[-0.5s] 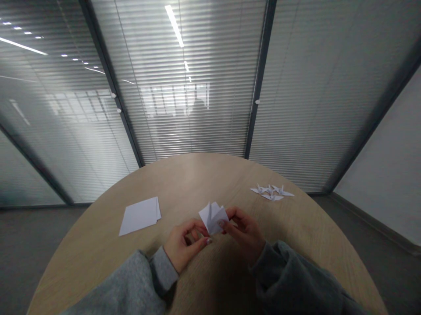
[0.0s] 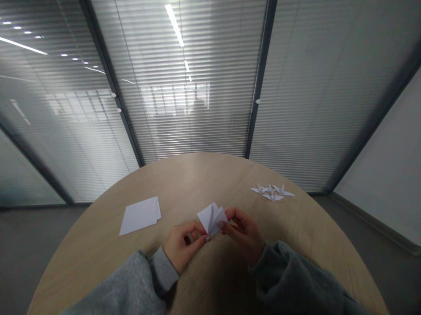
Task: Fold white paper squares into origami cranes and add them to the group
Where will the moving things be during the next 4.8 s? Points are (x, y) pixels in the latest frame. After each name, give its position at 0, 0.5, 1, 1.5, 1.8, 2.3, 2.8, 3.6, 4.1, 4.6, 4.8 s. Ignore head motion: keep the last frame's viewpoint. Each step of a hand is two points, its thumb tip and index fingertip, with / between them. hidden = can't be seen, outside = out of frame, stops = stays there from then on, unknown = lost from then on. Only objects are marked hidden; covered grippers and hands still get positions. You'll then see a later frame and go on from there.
partly folded white origami paper: (212, 219) (213, 219) (212, 219) (213, 219) (213, 221) (213, 222) (214, 225) (217, 231) stops
left hand: (209, 236)/(207, 239) (207, 233)/(206, 240) (206, 233)/(206, 240) (208, 232)/(207, 240) (208, 233)/(207, 241) (208, 233)/(206, 242) (209, 236)/(206, 246) (207, 234)/(205, 238) (204, 233)/(205, 240) (203, 230)/(204, 239) (202, 227)/(202, 236)
right hand: (218, 222)/(224, 225) (218, 223)/(223, 225) (217, 225)/(221, 224) (216, 227)/(223, 227) (216, 228)/(223, 228) (218, 229)/(225, 229) (217, 232)/(222, 217) (214, 232)/(218, 231) (214, 232)/(218, 233) (219, 227)/(218, 218) (228, 220)/(222, 218)

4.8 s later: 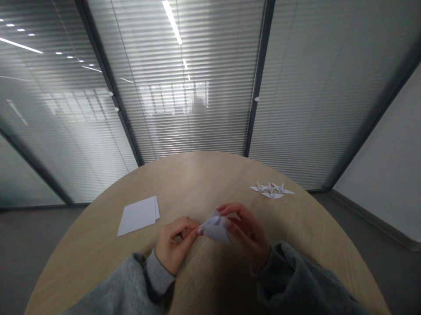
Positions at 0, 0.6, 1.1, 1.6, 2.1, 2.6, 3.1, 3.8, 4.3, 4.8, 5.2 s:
partly folded white origami paper: (215, 228) (216, 231) (217, 234) (217, 234) (216, 232) (216, 236) (217, 238) (217, 239) (218, 240) (217, 235) (216, 234)
right hand: (226, 220)/(221, 218) (214, 230)/(216, 232) (220, 224)/(218, 227) (221, 222)/(221, 227) (216, 229)/(216, 229) (209, 236)/(210, 235) (209, 237)/(209, 235) (209, 239)/(208, 237) (209, 240)/(209, 241) (214, 234)/(211, 230) (219, 227)/(216, 228)

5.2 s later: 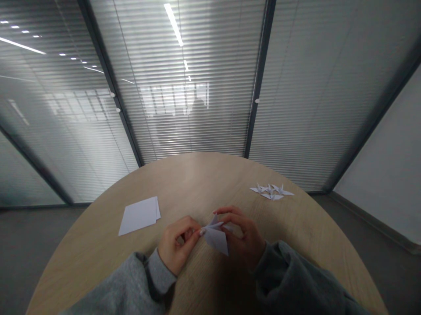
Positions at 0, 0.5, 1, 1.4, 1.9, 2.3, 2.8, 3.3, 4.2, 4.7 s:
partly folded white origami paper: (216, 234) (217, 235) (207, 223) (209, 229) (212, 225) (213, 228) stops
left hand: (202, 228)/(202, 239) (203, 229)/(202, 239) (196, 218)/(194, 226) (201, 223)/(198, 232) (211, 236)/(206, 238) (214, 241)/(212, 247) (211, 238)/(208, 246) (214, 240)/(208, 251) (209, 238)/(209, 245) (208, 235)/(207, 243)
right hand: (219, 227)/(216, 228) (222, 223)/(218, 229) (225, 218)/(218, 216) (219, 224)/(219, 220) (223, 219)/(226, 212) (222, 221)/(225, 219) (221, 227)/(219, 219) (216, 227)/(217, 218) (223, 223)/(217, 227) (216, 231)/(214, 227)

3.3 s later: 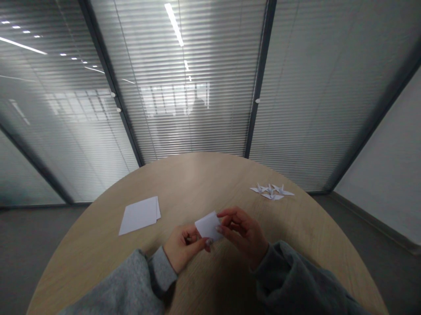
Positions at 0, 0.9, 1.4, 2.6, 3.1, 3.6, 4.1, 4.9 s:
left hand: (214, 240)/(209, 251) (209, 238)/(210, 245) (209, 235)/(207, 243) (213, 236)/(211, 252) (212, 239)/(209, 253) (212, 238)/(210, 250) (211, 239)/(209, 250) (208, 238)/(210, 240)
right hand: (217, 226)/(218, 218) (223, 223)/(218, 226) (217, 231)/(215, 227) (217, 228)/(218, 235) (216, 230)/(224, 239) (218, 229)/(219, 234) (221, 224)/(222, 230) (214, 233)/(220, 239)

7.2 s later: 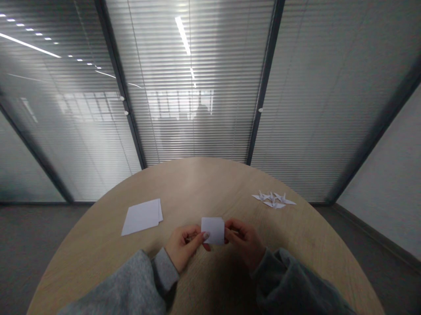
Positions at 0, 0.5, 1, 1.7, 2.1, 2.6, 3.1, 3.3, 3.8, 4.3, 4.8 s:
partly folded white origami paper: (213, 230) (213, 231) (217, 233) (220, 234) (216, 231) (210, 232) (211, 240) (213, 242) stops
left hand: (211, 232)/(209, 248) (211, 234)/(210, 242) (214, 240)/(210, 249) (212, 236)/(209, 250) (209, 230)/(206, 244) (199, 228)/(197, 242) (198, 237)/(206, 235) (200, 246)/(211, 247) (200, 247)/(208, 249) stops
right hand: (218, 228)/(222, 235) (215, 233)/(214, 236) (216, 232)/(218, 235) (212, 237)/(215, 239) (220, 225)/(218, 239) (217, 229)/(218, 219) (220, 241)/(221, 231) (220, 242)/(219, 235) (218, 254)/(213, 242) (215, 250)/(215, 247) (215, 250)/(215, 250)

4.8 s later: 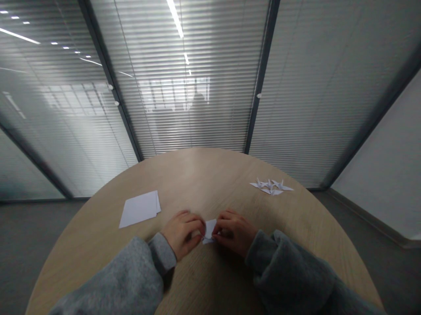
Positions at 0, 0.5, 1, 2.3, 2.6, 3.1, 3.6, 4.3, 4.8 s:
left hand: (200, 236)/(204, 238) (202, 233)/(203, 236) (205, 229)/(204, 235) (204, 227)/(203, 233) (204, 227)/(203, 233) (201, 229)/(201, 233) stops

